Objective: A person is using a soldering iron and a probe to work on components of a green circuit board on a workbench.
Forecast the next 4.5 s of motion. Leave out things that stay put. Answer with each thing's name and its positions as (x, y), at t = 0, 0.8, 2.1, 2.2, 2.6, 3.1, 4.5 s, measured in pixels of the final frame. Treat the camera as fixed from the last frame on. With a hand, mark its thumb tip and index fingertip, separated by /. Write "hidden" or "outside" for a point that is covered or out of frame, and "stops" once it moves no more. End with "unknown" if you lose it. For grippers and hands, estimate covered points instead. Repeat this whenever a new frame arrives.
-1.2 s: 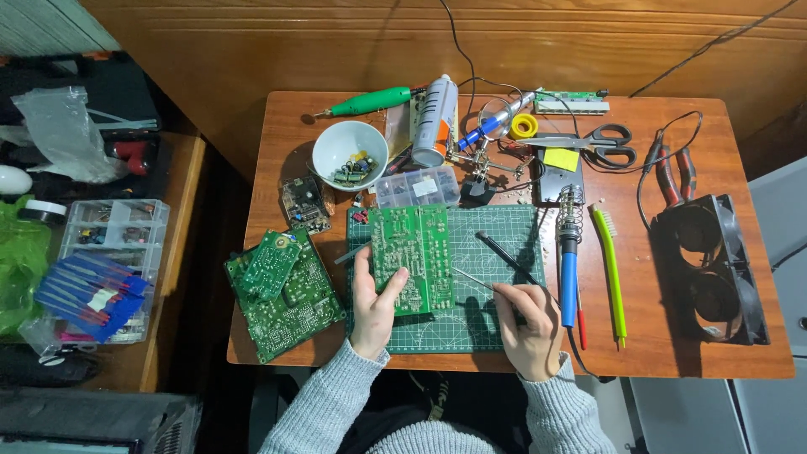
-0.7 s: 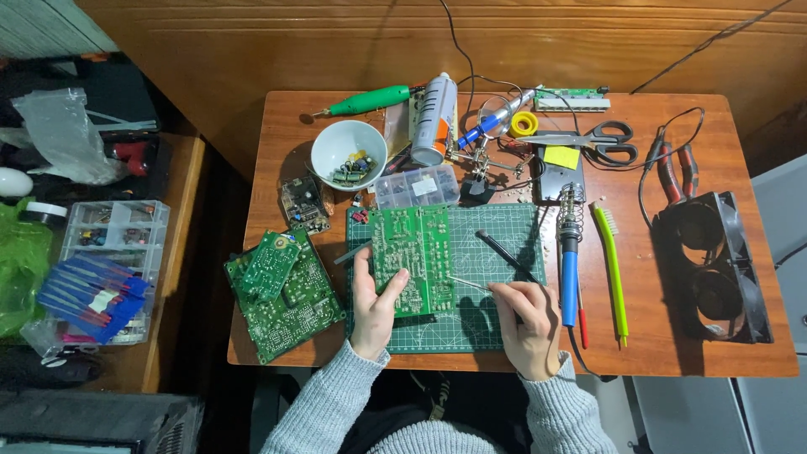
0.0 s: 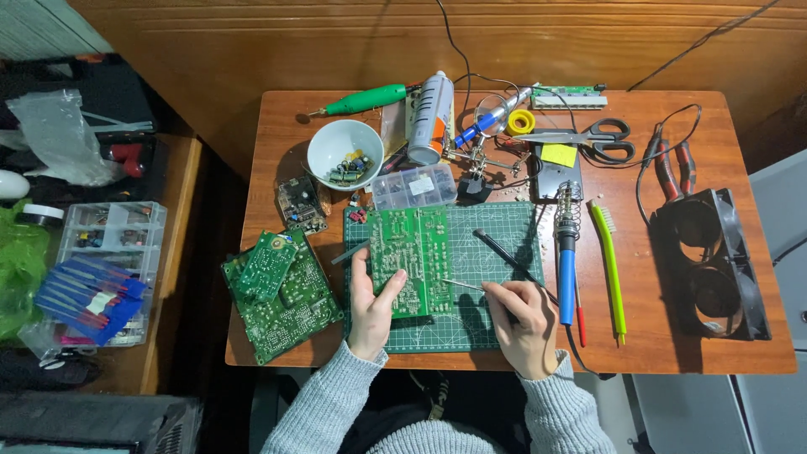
left hand: (401, 269)/(380, 243) (408, 278)/(361, 252) (408, 277)/(364, 254) (409, 278)/(363, 256) (407, 278)/(361, 258) (410, 276)/(386, 243) (408, 276)/(379, 246)

